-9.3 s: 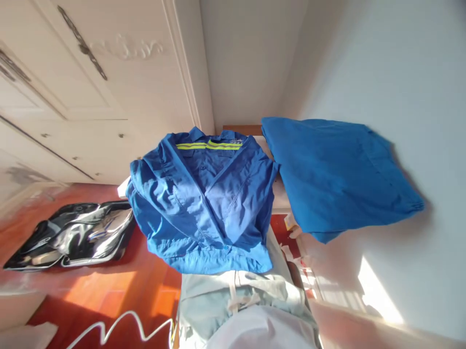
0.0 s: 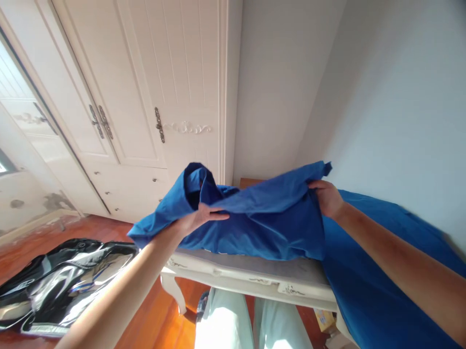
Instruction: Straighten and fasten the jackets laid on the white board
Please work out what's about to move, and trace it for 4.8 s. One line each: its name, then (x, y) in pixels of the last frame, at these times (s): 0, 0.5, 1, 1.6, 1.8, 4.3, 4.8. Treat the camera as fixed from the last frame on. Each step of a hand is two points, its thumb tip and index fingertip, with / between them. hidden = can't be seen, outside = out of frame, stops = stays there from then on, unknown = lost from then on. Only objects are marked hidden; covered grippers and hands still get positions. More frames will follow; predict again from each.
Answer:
blue jacket with yellow stripes and white lettering: hidden (239, 218) (236, 216) (232, 238) (232, 238) (232, 231) (232, 235)

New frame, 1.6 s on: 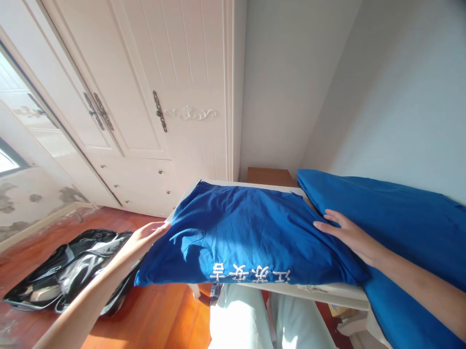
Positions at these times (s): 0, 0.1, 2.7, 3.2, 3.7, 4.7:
blue jacket with yellow stripes and white lettering: (246, 234) (247, 234) (246, 226) (244, 228) (244, 226) (244, 224)
left hand: (170, 228)/(167, 229) (190, 217)/(183, 219) (173, 219)/(169, 226) unknown
right hand: (312, 222)/(321, 212) (302, 213)/(306, 208) (333, 247)/(327, 226) (287, 197)/(291, 191) (292, 177)/(291, 174) (279, 212)/(274, 203)

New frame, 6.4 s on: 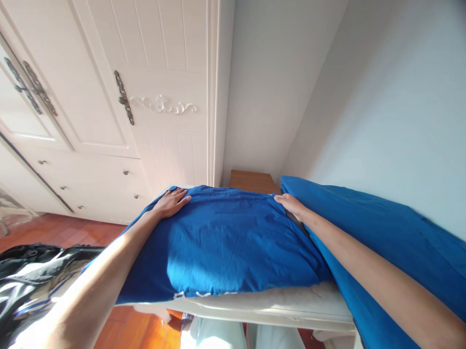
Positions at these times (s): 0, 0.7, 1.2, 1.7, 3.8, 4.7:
blue jacket with yellow stripes and white lettering: (222, 239) (218, 241) (221, 241) (218, 249) stops
left hand: (190, 198)/(188, 191) (183, 190)/(181, 189) (184, 194)/(180, 190) (170, 186)/(167, 185) (194, 220)/(191, 204) (183, 193)/(180, 187)
right hand: (271, 196)/(274, 201) (267, 210)/(268, 204) (259, 207)/(263, 196) (261, 207)/(262, 197) (219, 234)/(218, 215) (236, 202)/(238, 197)

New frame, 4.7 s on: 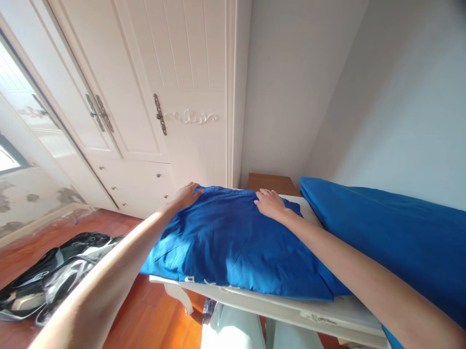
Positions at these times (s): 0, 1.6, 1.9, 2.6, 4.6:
blue jacket with yellow stripes and white lettering: (234, 239) (230, 243) (230, 243) (240, 241) (219, 239)
left hand: (206, 192)/(203, 187) (149, 255)/(156, 243) unknown
right hand: (253, 201)/(255, 196) (205, 249)/(203, 231) (228, 256)/(224, 231) outside/(225, 326) (306, 232)/(295, 248)

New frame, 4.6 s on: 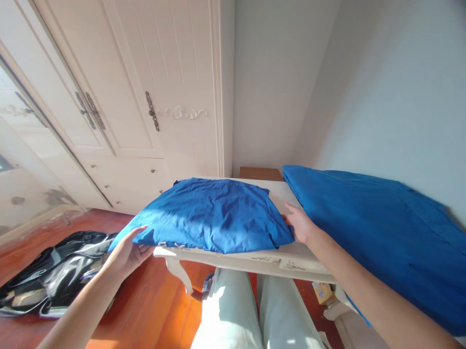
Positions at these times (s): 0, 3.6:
blue jacket with yellow stripes and white lettering: (213, 215) (352, 237)
left hand: (150, 231)/(146, 229) (292, 150)/(290, 153)

